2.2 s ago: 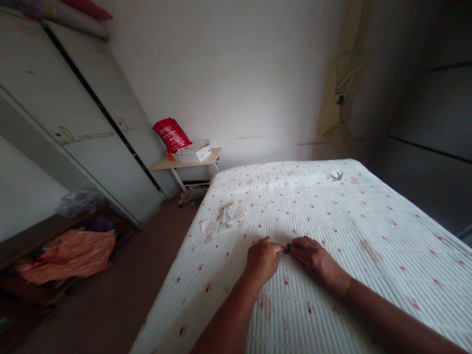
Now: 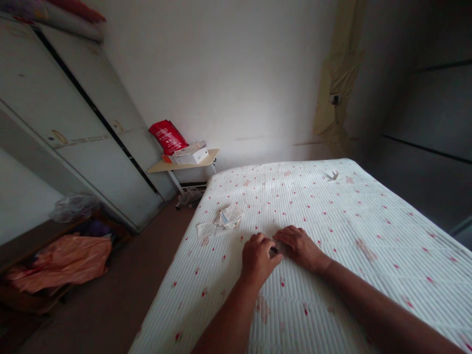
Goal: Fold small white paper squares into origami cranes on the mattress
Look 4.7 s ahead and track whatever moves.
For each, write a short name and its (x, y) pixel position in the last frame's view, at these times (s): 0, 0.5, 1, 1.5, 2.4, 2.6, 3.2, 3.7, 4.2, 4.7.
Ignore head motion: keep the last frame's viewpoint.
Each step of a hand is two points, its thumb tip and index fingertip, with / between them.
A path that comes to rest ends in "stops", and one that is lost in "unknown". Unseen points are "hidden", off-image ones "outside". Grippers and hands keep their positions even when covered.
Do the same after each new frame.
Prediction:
left hand: (278, 255)/(275, 250) (267, 250)/(274, 247) (265, 249)/(274, 247) (265, 249)/(273, 249) (264, 250)/(272, 251) (264, 250)/(272, 252) (266, 247)/(274, 250) (268, 253)/(275, 252) (268, 259)/(275, 257) (268, 259)/(279, 252)
right hand: (289, 246)/(274, 241) (290, 248)/(276, 239) (282, 249)/(276, 247) (279, 243)/(275, 247) (280, 242)/(278, 246) (279, 242)/(278, 247) (277, 243)/(275, 247) (279, 242)/(277, 247) stops

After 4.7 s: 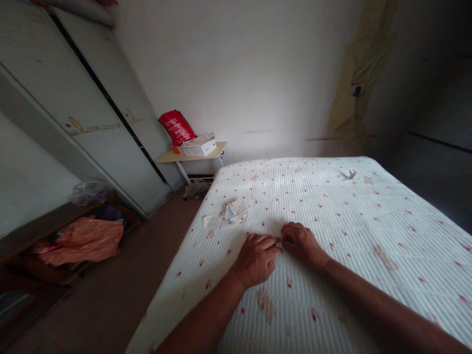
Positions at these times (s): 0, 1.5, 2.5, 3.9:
left hand: (275, 258)/(287, 252) (279, 248)/(281, 246) (279, 247)/(284, 252) (277, 245)/(278, 248)

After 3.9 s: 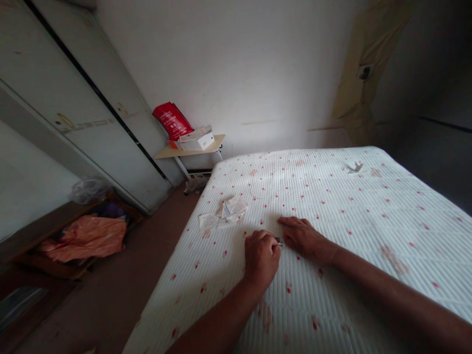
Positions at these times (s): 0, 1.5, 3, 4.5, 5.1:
left hand: (275, 246)/(277, 249) (273, 261)/(284, 246) (274, 261)/(284, 248) (274, 261)/(283, 249) (269, 261)/(282, 247)

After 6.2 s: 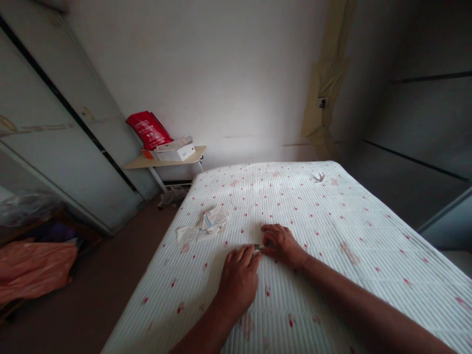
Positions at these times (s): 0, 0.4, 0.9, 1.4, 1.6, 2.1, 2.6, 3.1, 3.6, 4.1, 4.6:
right hand: (263, 250)/(265, 248) (269, 246)/(266, 248) (274, 242)/(268, 242) (261, 245)/(264, 246) (266, 244)/(266, 246) (265, 241)/(264, 239) (271, 242)/(264, 239) stops

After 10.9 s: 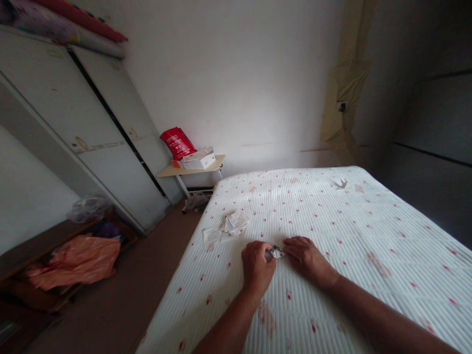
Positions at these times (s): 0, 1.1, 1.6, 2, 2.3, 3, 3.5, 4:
left hand: (270, 258)/(271, 251) (275, 249)/(277, 239) (281, 253)/(280, 239) (276, 252)/(282, 255) (274, 256)/(281, 261) (276, 265)/(278, 269) (275, 265)/(279, 260) (276, 263)/(279, 261)
right hand: (291, 254)/(281, 251) (294, 243)/(289, 242) (289, 250)/(290, 252) (292, 250)/(289, 253) (290, 255)/(286, 259) (287, 262)/(286, 265) (288, 261)/(284, 261) (288, 262)/(284, 261)

